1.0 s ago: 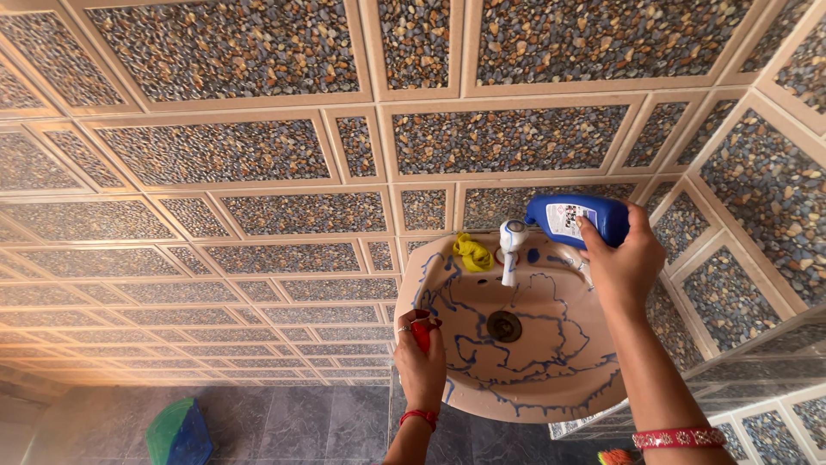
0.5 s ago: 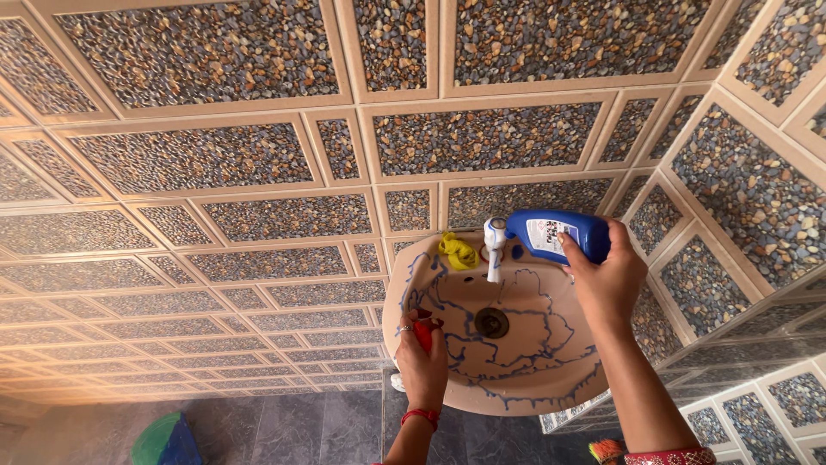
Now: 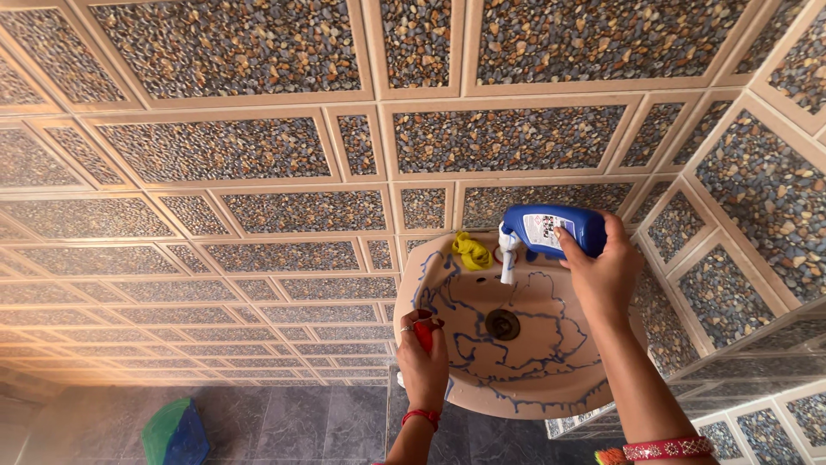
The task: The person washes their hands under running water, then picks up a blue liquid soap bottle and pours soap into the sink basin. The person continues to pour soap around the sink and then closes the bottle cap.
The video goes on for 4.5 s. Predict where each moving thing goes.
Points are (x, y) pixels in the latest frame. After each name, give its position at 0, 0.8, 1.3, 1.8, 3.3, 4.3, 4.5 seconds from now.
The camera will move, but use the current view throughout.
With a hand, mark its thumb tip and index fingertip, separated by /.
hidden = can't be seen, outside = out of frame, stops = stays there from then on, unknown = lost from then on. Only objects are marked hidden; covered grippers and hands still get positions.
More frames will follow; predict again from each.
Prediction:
blue liquid soap bottle: (554, 231) (565, 216) (569, 232) (574, 244) (519, 231) (478, 221) (476, 228)
red bottle cap: (423, 333) (418, 338) (429, 336) (427, 336) (433, 314) (403, 324) (403, 325)
left hand: (432, 325)/(426, 312) (428, 332)/(420, 318) (439, 330)/(430, 316) (436, 328)/(427, 315) (441, 307)/(430, 298) (410, 313)/(408, 307) (411, 316)/(408, 308)
right hand: (560, 230)/(585, 215) (571, 212)/(595, 200) (576, 232)/(603, 217) (587, 243)/(608, 238) (522, 230)/(547, 213) (482, 221)/(504, 203) (480, 228)/(501, 210)

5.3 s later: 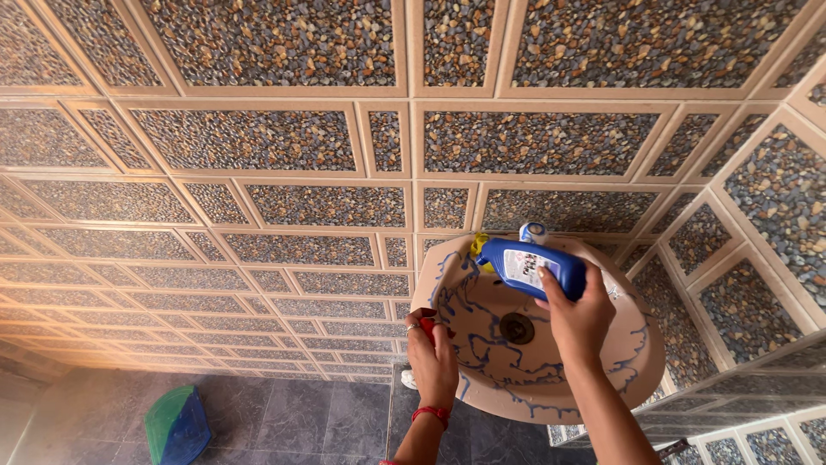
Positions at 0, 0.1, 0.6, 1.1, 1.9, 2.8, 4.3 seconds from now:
blue liquid soap bottle: (532, 270) (538, 275) (566, 315) (564, 337) (537, 336) (527, 324) (371, 284)
red bottle cap: (426, 327) (427, 326) (446, 316) (469, 287) (490, 266) (548, 288) (371, 249)
left hand: (435, 325)/(433, 314) (430, 326)/(430, 314) (450, 318)/(440, 295) (462, 284)/(458, 268) (483, 270)/(482, 243) (535, 347)/(520, 305) (378, 298)/(359, 261)
right hand: (544, 271)/(563, 261) (555, 277)/(570, 273) (598, 329)/(594, 332) (601, 357)/(593, 355) (567, 357)/(545, 349) (531, 302)/(529, 262) (364, 266)/(360, 231)

